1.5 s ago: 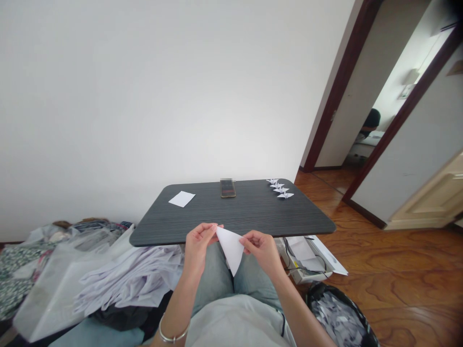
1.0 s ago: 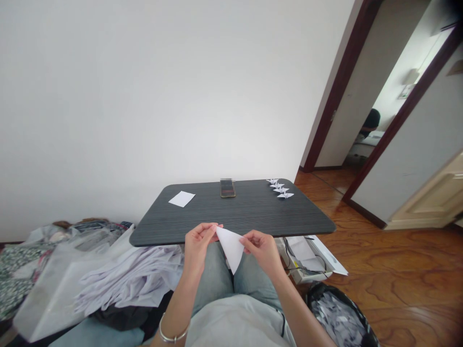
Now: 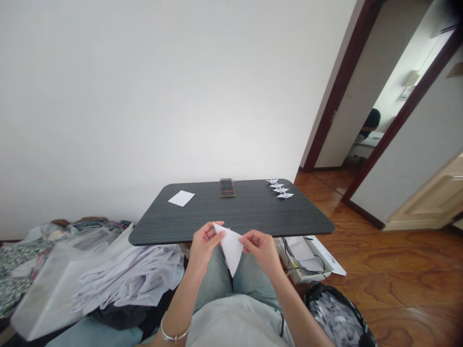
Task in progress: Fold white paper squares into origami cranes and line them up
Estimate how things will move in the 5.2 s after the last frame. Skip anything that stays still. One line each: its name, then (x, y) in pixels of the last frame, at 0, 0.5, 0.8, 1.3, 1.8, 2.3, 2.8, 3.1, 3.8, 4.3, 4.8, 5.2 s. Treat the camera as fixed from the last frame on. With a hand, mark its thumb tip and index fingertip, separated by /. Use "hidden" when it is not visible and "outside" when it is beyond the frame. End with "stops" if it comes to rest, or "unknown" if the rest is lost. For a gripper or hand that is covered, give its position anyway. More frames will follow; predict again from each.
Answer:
white paper square: (231, 247) (230, 239) (234, 236) (230, 231) (228, 233) (227, 234) (228, 229) (230, 232) (228, 234) (227, 232) stops
left hand: (224, 230)/(222, 224) (221, 227)/(217, 226) (230, 237)/(226, 232) (225, 233)/(220, 227) (229, 238)/(227, 239) (227, 238)/(226, 238) (225, 235)/(225, 234) (231, 239)/(229, 236) stops
right hand: (239, 238)/(241, 244) (235, 239)/(238, 245) (242, 233)/(242, 239) (242, 233)/(242, 236) (241, 234)/(240, 235) (243, 234)/(241, 235) (243, 232)/(240, 235) (240, 234)/(240, 238) (243, 234)/(245, 240) (242, 234)/(242, 241) (239, 235)/(241, 244) (247, 230)/(245, 240)

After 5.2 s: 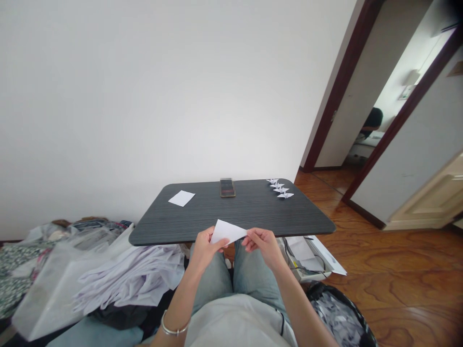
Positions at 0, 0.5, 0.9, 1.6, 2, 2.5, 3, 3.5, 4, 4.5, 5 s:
white paper square: (226, 231) (225, 231) (225, 232) (233, 231) (238, 223) (234, 225) (236, 225) (234, 228) (234, 229) (237, 239) (236, 226)
left hand: (230, 239)/(228, 233) (229, 239)/(226, 233) (229, 240)/(227, 233) (236, 242)/(231, 233) (226, 230)/(221, 227) (230, 231)/(228, 229) (217, 225)/(214, 228) (228, 231)/(220, 234) (218, 226)/(214, 232) (221, 226)/(220, 233) (223, 218)/(223, 214)
right hand: (248, 230)/(246, 240) (245, 231)/(245, 240) (245, 232)/(244, 238) (242, 232)/(244, 242) (246, 231)/(247, 236) (238, 237)/(240, 244) (239, 236)/(240, 244) (238, 236)/(237, 244) (239, 235)/(237, 247) (240, 235)/(240, 238) (243, 223)/(244, 229)

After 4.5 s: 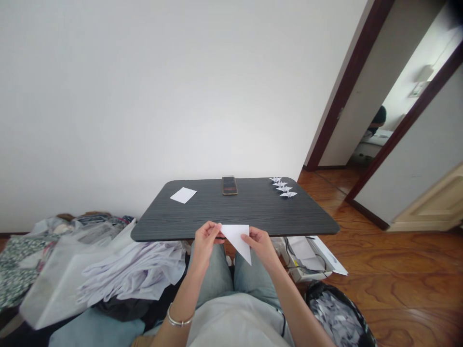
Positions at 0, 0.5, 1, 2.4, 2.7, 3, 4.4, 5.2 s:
white paper square: (239, 238) (238, 224) (241, 219) stops
left hand: (223, 225)/(221, 231) (225, 216)/(224, 212) (230, 227)/(233, 218) (244, 237)/(239, 222) (243, 240)/(242, 226) (242, 238)/(242, 226) (238, 237)/(232, 224) (239, 238)/(238, 223)
right hand: (242, 233)/(241, 237) (245, 221)/(246, 227) (243, 210)/(238, 211) (248, 229)/(238, 222) (248, 228)/(238, 222) (248, 228)/(238, 222) (257, 226)/(254, 222) (247, 229)/(241, 224)

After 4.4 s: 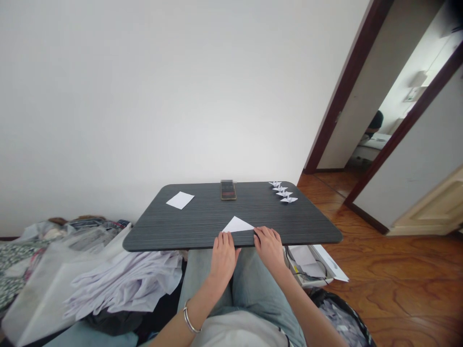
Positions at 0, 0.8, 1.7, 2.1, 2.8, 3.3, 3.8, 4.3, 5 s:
left hand: (237, 247)/(230, 233) (238, 248)/(237, 231) (223, 248)/(222, 235) (222, 247)/(221, 234) (236, 247)/(240, 233) (216, 247)/(223, 234) (210, 248)/(215, 234) (233, 247)/(240, 233) (215, 249)/(222, 235)
right hand: (257, 236)/(253, 230) (247, 238)/(240, 232) (257, 236)/(254, 230) (249, 238)/(247, 230) (243, 238)/(239, 232) stops

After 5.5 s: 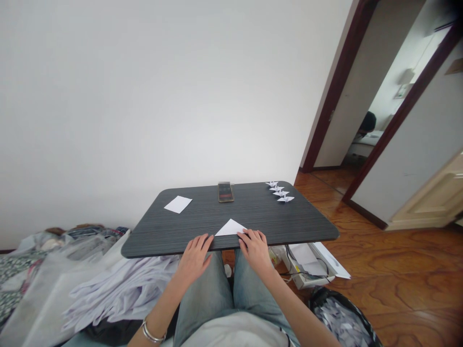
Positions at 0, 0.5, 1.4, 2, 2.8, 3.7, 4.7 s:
white paper square: (231, 228) (231, 228) (233, 228) (234, 233) (236, 237) (230, 243) (233, 244)
left hand: (210, 254)/(215, 237) (226, 250)/(231, 236) (225, 250)/(231, 236) (226, 252)/(229, 238) (213, 245)/(205, 232) (219, 247)/(212, 232) (216, 249)/(212, 242)
right hand: (242, 239)/(238, 234) (234, 244)/(233, 236) (250, 242)/(249, 234) (264, 238)/(261, 239) (253, 245)/(250, 256) (249, 250)/(252, 264) (252, 247)/(253, 257)

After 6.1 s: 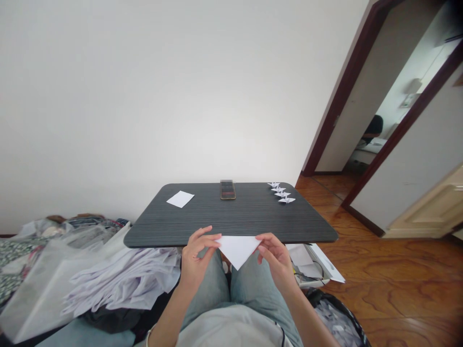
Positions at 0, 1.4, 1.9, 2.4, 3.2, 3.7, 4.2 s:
white paper square: (238, 249) (234, 249) (238, 256) (234, 257) (238, 259) (237, 252) (236, 244)
left hand: (216, 243)/(220, 247) (228, 245)/(217, 226) (228, 249)/(223, 229) (226, 247)/(229, 234) (228, 276)/(230, 254) (225, 256)/(222, 258) (226, 249)/(222, 255)
right hand: (259, 246)/(257, 240) (246, 249)/(249, 261) (247, 246)/(246, 252) (254, 245)/(247, 240) (251, 255)/(248, 255) (249, 259)/(251, 259) (251, 248)/(259, 259)

